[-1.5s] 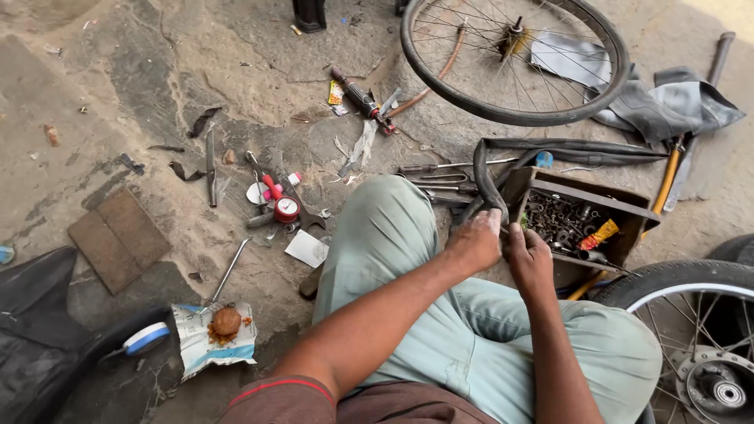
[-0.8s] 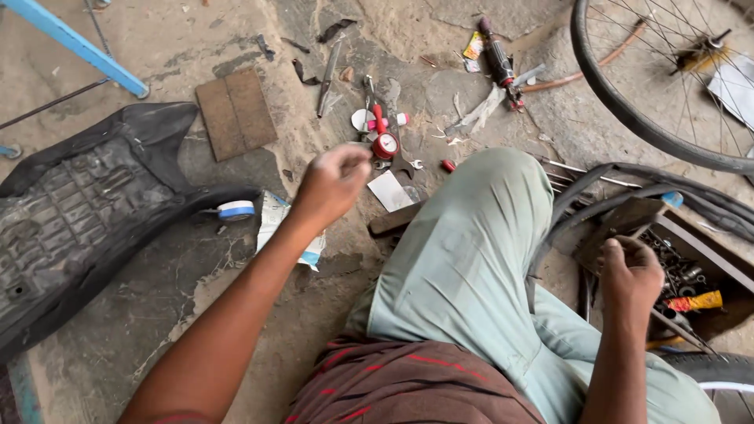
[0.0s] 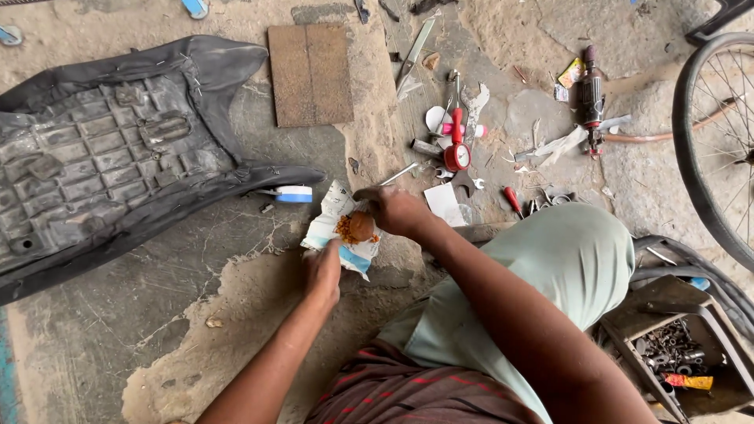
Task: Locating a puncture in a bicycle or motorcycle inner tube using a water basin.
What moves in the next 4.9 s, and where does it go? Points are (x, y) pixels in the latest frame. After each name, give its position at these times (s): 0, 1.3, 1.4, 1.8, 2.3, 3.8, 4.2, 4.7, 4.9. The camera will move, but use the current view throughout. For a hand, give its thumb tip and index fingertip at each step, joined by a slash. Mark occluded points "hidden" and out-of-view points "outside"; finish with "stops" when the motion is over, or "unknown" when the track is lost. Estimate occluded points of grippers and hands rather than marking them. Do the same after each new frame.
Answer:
printed paper wrapper with blue patch: (342, 233) (612, 314) (651, 330) (697, 352) (675, 393) outside (673, 418) (656, 412) (661, 409)
round brown fried snack: (359, 226) (620, 320) (662, 340) (707, 364) (684, 415) hidden outside outside outside
pile of small orange snack bits: (345, 230) (617, 301) (663, 320) (713, 345) (685, 393) outside outside (661, 417) (663, 415)
left hand: (339, 241)/(339, 247) (612, 266)/(635, 279) (663, 286)/(688, 308) (721, 315)/(726, 338) (702, 364)/(700, 383) (720, 411)/(703, 423) (698, 390)/(688, 406) (683, 378)/(673, 397) (687, 374)/(678, 399)
right hand: (369, 210)/(358, 194) (675, 379)/(661, 358) (656, 404)/(656, 391) outside outside outside outside outside outside

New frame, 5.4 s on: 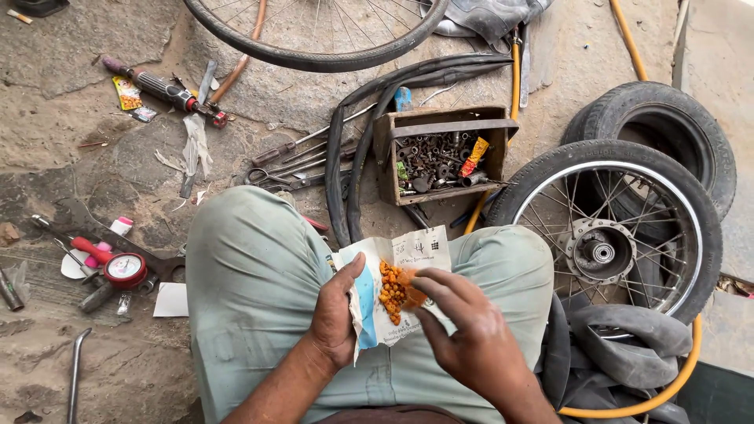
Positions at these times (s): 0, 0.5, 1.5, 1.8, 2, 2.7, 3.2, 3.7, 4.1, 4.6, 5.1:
printed paper wrapper with blue patch: (391, 286) (382, 270) (363, 268) (405, 227) (382, 226) (376, 197) (268, 233) (337, 328) (403, 339) (403, 332) (406, 316)
round brown fried snack: (412, 287) hidden hidden hidden hidden (385, 201) (288, 230) (350, 325) (411, 341) (410, 333) (415, 318)
pile of small orange snack bits: (391, 291) (395, 286) (403, 274) (393, 254) (387, 241) (367, 202) (271, 236) (331, 331) (389, 342) (391, 337) (396, 321)
left hand: (359, 254)/(400, 255) (357, 256)/(389, 261) (343, 234)/(378, 234) (359, 157)/(390, 163) (357, 179)/(383, 186) (344, 150)/(379, 164) (230, 196)/(267, 193) (301, 286)/(335, 296) (381, 299)/(407, 311) (378, 295)/(404, 306) (383, 278)/(412, 291)
right hand: (416, 313)/(415, 279) (384, 299)/(370, 267) (488, 239)/(411, 242) unknown

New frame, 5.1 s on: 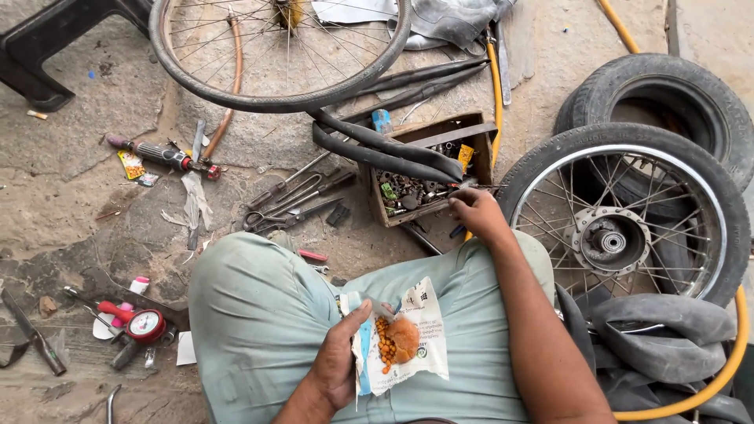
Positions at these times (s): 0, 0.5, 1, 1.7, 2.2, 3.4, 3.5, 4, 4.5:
printed paper wrapper with blue patch: (395, 337) (396, 332) (386, 326) (383, 335) (386, 332) (463, 351) (472, 343) (536, 358) outside
round brown fried snack: (404, 338) (406, 335) (399, 322) (404, 330) (420, 316) outside (605, 353) (530, 351) (616, 419)
pile of small orange snack bits: (385, 343) (388, 339) (380, 330) (387, 339) (387, 335) (451, 355) (462, 347) (516, 363) (600, 420)
left hand: (367, 303)/(400, 310) (366, 300)/(394, 304) (351, 295)/(382, 293) (364, 300)/(401, 301) (358, 296)/(399, 295) (421, 303)/(453, 309) (437, 298)/(471, 307) (508, 302)/(542, 325) (649, 387)/(662, 420)
right hand: (451, 201)/(449, 198) (436, 217)/(438, 213) (459, 242)/(458, 232) (409, 337)/(407, 310) (437, 330)/(434, 298) outside (663, 403)/(636, 365) (564, 359)/(572, 328) (649, 423)/(613, 398)

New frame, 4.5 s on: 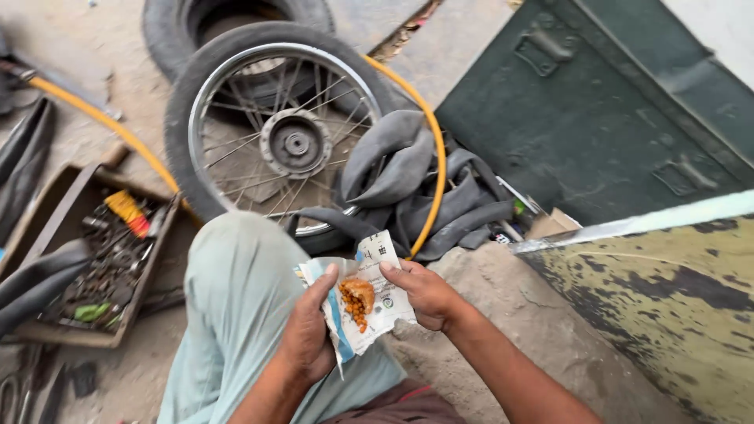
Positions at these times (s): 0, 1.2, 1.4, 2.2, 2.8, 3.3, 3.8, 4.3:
thin black bicycle inner tube: (24, 289) (24, 289) (24, 289) outside outside outside outside outside
printed paper wrapper with blue patch: (357, 300) hidden hidden hidden (465, 302) stops
yellow air hose with nozzle: (434, 212) (434, 212) (434, 212) (434, 212) (434, 212) (419, 239) (246, 148) (262, 246)
wide dark grey inner tube: (336, 221) (336, 221) (336, 221) (336, 221) (336, 221) (345, 228) (316, 215) (280, 291)
left hand: (334, 268)/(370, 268) (62, 280)/(97, 269) outside/(31, 303) outside outside outside outside (4, 368)/(23, 337)
right hand: (384, 265)/(364, 270) (329, 232)/(326, 202) (109, 270)/(105, 230) (80, 353)/(61, 324) (372, 302)/(369, 279) (361, 289)/(364, 275) (310, 153)/(319, 167) (315, 253)/(323, 257)

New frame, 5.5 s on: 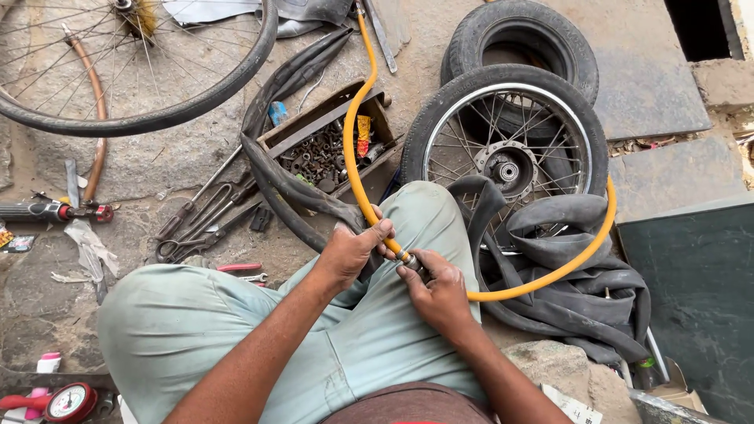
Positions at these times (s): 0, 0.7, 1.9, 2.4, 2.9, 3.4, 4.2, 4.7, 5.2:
thin black bicycle inner tube: (257, 141) (239, 156) (233, 160) (232, 156) (189, 180) (177, 177) (182, 171) (183, 169) (184, 161)
yellow air hose with nozzle: (412, 261) (502, 398) (452, 417) (418, 324) (377, 370) (360, 375) (310, 408) stops
left hand: (386, 224)/(384, 218) (334, 185)/(346, 180) (337, 220)/(344, 215) (348, 287)/(359, 273) (198, 198)/(191, 166) (170, 194)/(181, 186) (208, 204)/(203, 170) (209, 203)/(206, 170) (233, 205)/(213, 178)
right hand: (404, 267)/(409, 255) (495, 372)/(506, 366) (472, 184)/(456, 178) (312, 141)/(309, 143) (345, 308)/(321, 296) (246, 261)/(255, 258) (289, 262)/(278, 294) (290, 263)/(278, 294) (283, 277)/(282, 308)

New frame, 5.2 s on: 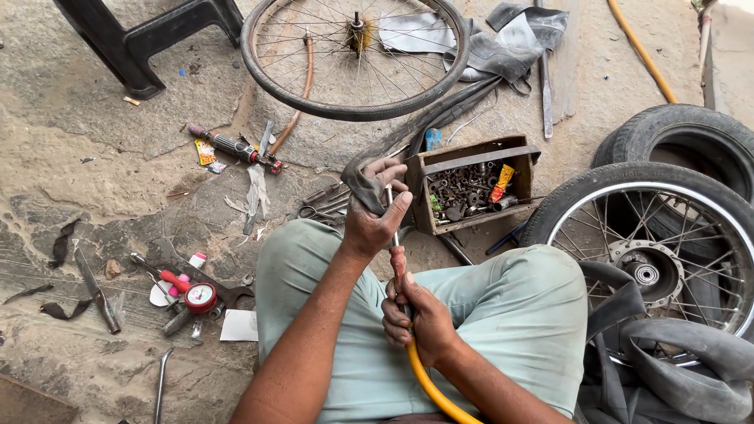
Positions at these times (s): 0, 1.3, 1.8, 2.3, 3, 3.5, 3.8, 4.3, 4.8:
thin black bicycle inner tube: (386, 147) (399, 144) (399, 145) (402, 137) (433, 127) (570, 126) (525, 176) (533, 99) (494, 105)
yellow air hose with nozzle: (430, 386) (438, 386) (437, 386) (437, 387) (435, 397) outside (425, 419) (428, 411) (428, 406)
left hand: (405, 194)/(400, 168) (396, 183)/(400, 186) (396, 183)/(400, 186) (395, 183)/(399, 186) (404, 177)/(407, 173) (395, 171)/(404, 145) (385, 176)/(386, 162) (371, 183)/(374, 162) (368, 183)/(368, 165)
right hand: (411, 271)/(400, 297) (409, 268)/(397, 295) (408, 268)/(394, 296) (407, 266)/(401, 297) (410, 270)/(398, 300) (401, 295)/(377, 325) (394, 291)/(376, 321) (392, 284)/(382, 318) (391, 282)/(379, 314)

